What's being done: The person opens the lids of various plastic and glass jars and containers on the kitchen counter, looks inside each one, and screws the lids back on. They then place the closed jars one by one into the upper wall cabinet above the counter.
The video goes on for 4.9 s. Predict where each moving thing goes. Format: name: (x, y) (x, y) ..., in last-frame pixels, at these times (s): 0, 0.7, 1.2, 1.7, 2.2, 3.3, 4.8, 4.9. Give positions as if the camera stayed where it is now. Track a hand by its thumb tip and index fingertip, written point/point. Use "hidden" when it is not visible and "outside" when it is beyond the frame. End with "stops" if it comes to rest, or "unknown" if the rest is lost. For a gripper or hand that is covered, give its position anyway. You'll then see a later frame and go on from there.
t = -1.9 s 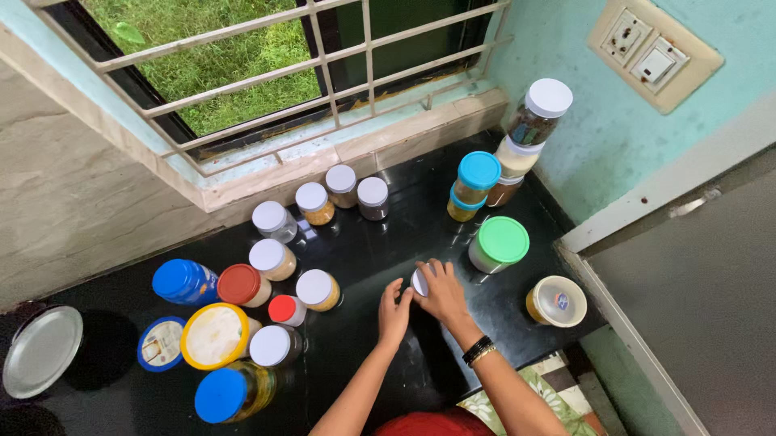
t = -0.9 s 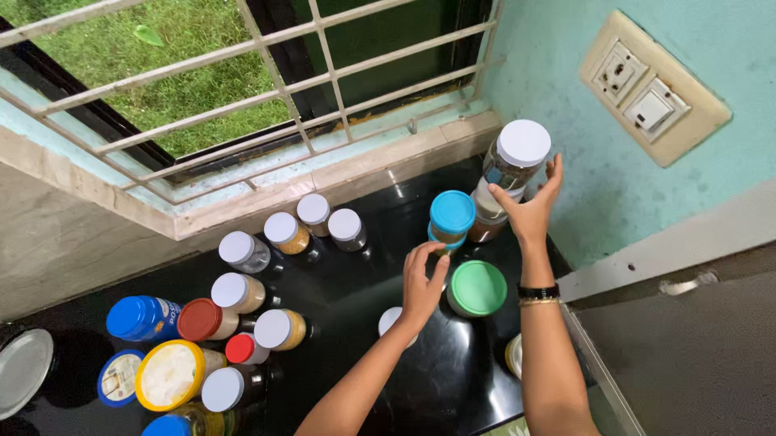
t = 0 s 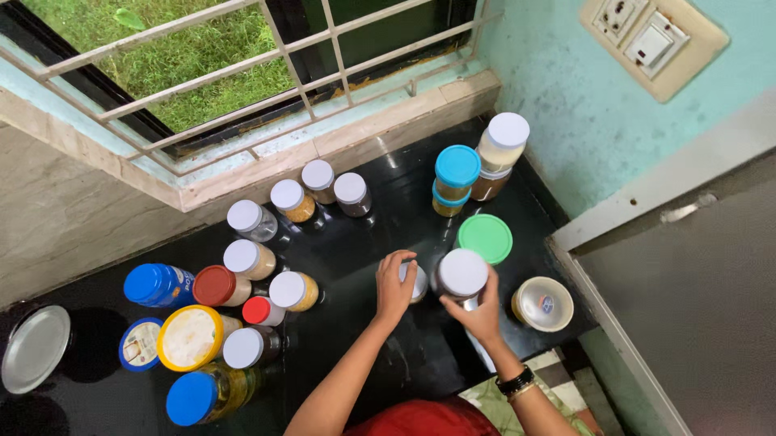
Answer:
white-lidded jar of cream powder: (503, 142) (503, 142) (500, 137) (512, 153) (509, 292) (484, 303) stops
large white-lidded jar of brown powder: (489, 182) (489, 182) (489, 182) (489, 182) (489, 182) (489, 182) (497, 273) (496, 303)
left hand: (413, 264)/(412, 256) (425, 292)/(418, 253) (438, 273)/(446, 249) (433, 272)/(439, 249) (458, 291)/(457, 268) (480, 256)/(478, 240) (493, 316)/(452, 233) (491, 351)/(465, 256)
right hand: (444, 298)/(480, 262) (445, 305)/(473, 272) (483, 165)/(532, 143) (489, 176)/(531, 154) (484, 307)/(525, 288) (489, 204)/(537, 181) (491, 300)/(527, 238) (484, 335)/(523, 263)

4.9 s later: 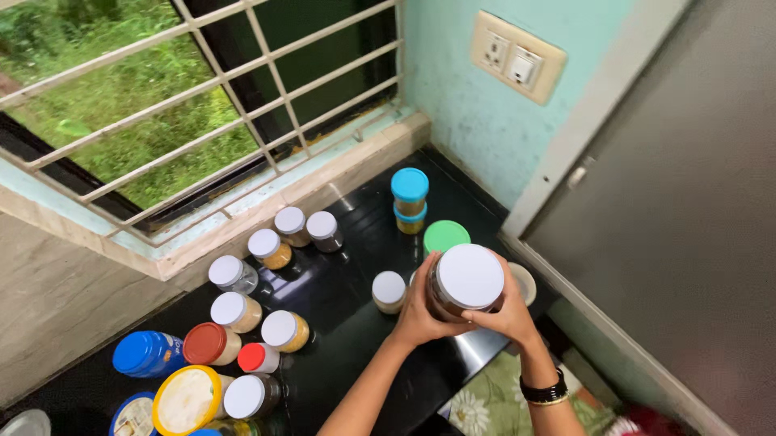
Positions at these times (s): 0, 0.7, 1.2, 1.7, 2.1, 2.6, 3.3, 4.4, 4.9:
large white-lidded jar of brown powder: (466, 283) outside outside outside outside outside outside stops
left hand: (472, 327)/(432, 251) outside/(605, 401) outside outside outside outside outside (516, 355)/(509, 327) (451, 336)/(434, 308)
right hand: (463, 313)/(480, 247) outside outside outside outside outside outside (514, 321)/(511, 310) (442, 307)/(470, 275)

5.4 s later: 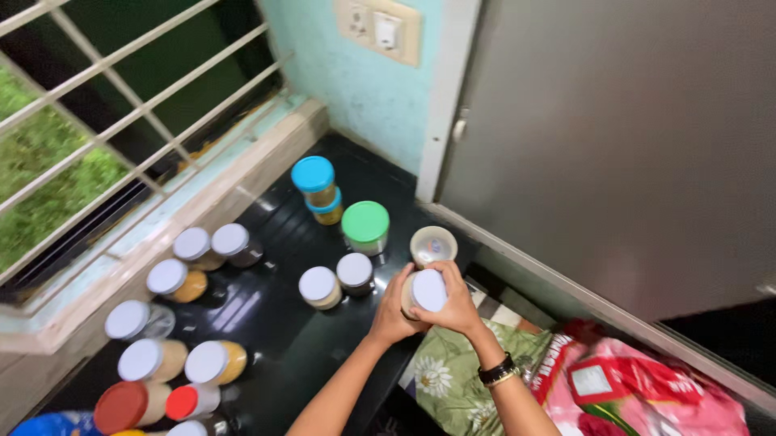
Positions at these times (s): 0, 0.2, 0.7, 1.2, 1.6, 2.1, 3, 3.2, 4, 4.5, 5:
white-lidded jar of cream powder: (423, 293) (480, 291) (644, 338) outside outside hidden hidden hidden outside stops
left hand: (431, 321)/(409, 266) (479, 319)/(461, 263) (611, 360)/(600, 299) outside outside outside outside outside outside (628, 325)/(634, 299) (436, 312)/(433, 291)
right hand: (414, 307)/(428, 266) (458, 302)/(481, 262) (599, 329)/(647, 313) outside outside outside outside outside outside (633, 321)/(633, 297) (438, 310)/(432, 292)

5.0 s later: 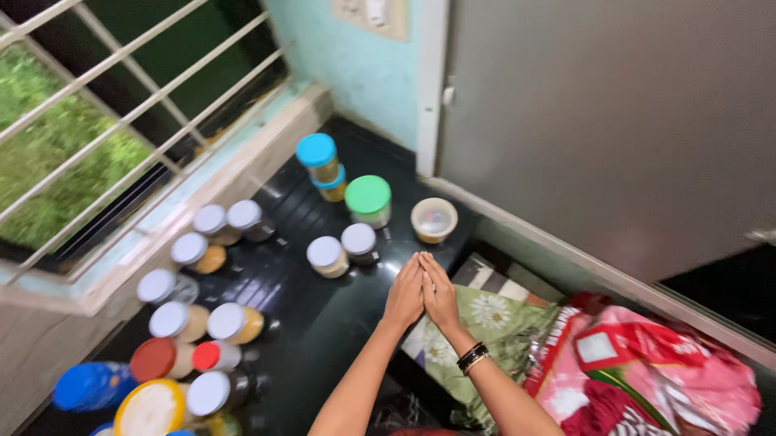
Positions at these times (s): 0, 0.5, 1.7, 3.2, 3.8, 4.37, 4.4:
green-lidded plastic container: (369, 201) (369, 201) (369, 201) (391, 209) (572, 271) outside outside
left hand: (425, 277)/(424, 258) (360, 283)/(355, 264) (353, 240)/(341, 226) (417, 250)/(388, 196) (568, 314)/(543, 239) outside/(775, 220) outside
right hand: (426, 274)/(421, 258) (360, 277)/(354, 263) (382, 213)/(397, 200) (388, 243)/(386, 174) (533, 300)/(627, 266) (763, 290)/outside (773, 285)/outside

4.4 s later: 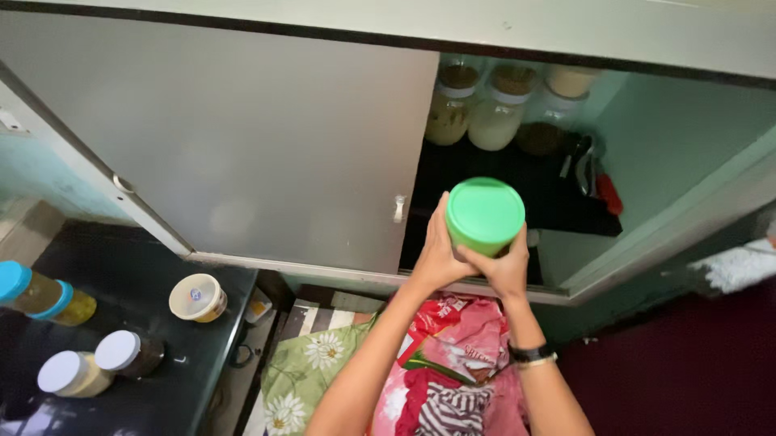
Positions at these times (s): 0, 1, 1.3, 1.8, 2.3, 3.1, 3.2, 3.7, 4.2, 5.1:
white-lidded jar of dark spices: (129, 354) (129, 354) (129, 354) (129, 354) (129, 354) (156, 359) (156, 356) (283, 306) (427, 268) (495, 98)
green-lidded plastic container: (485, 219) (473, 133) stops
left hand: (486, 264)/(442, 196) (468, 242)/(432, 192) (456, 238)/(443, 216) (393, 303)/(400, 271) (196, 365)/(175, 336) (195, 377)/(141, 357) (198, 372)/(137, 351) (317, 312)/(280, 279) (448, 299)/(419, 242) (472, 212)/(444, 185)
right hand: (463, 249)/(501, 213) (433, 177)/(493, 148) (446, 188)/(484, 164) (391, 269)/(392, 255) (193, 353)/(197, 316) (156, 375)/(164, 322) (153, 377)/(162, 319) (267, 315)/(287, 275) (429, 301)/(469, 250) (460, 118)/(521, 82)

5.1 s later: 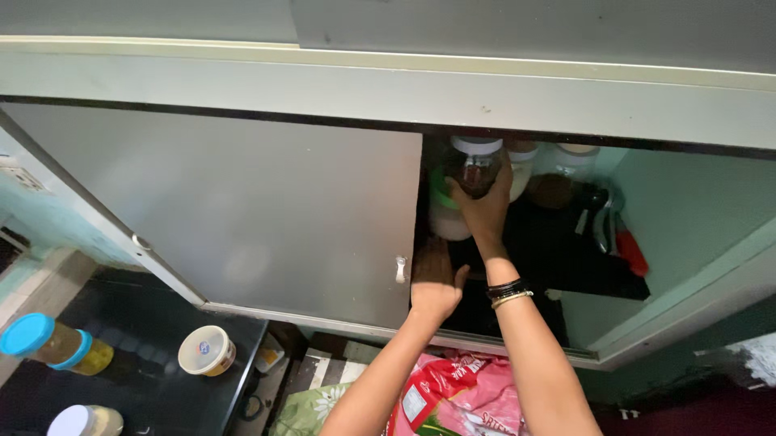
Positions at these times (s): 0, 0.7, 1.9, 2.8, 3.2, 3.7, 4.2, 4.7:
left hand: (466, 268)/(439, 240) (459, 265)/(449, 244) (443, 358)/(440, 326) outside outside outside outside outside
right hand: (447, 180)/(503, 147) (454, 216)/(494, 191) (445, 318)/(448, 302) outside outside outside outside/(81, 425) outside/(98, 430)

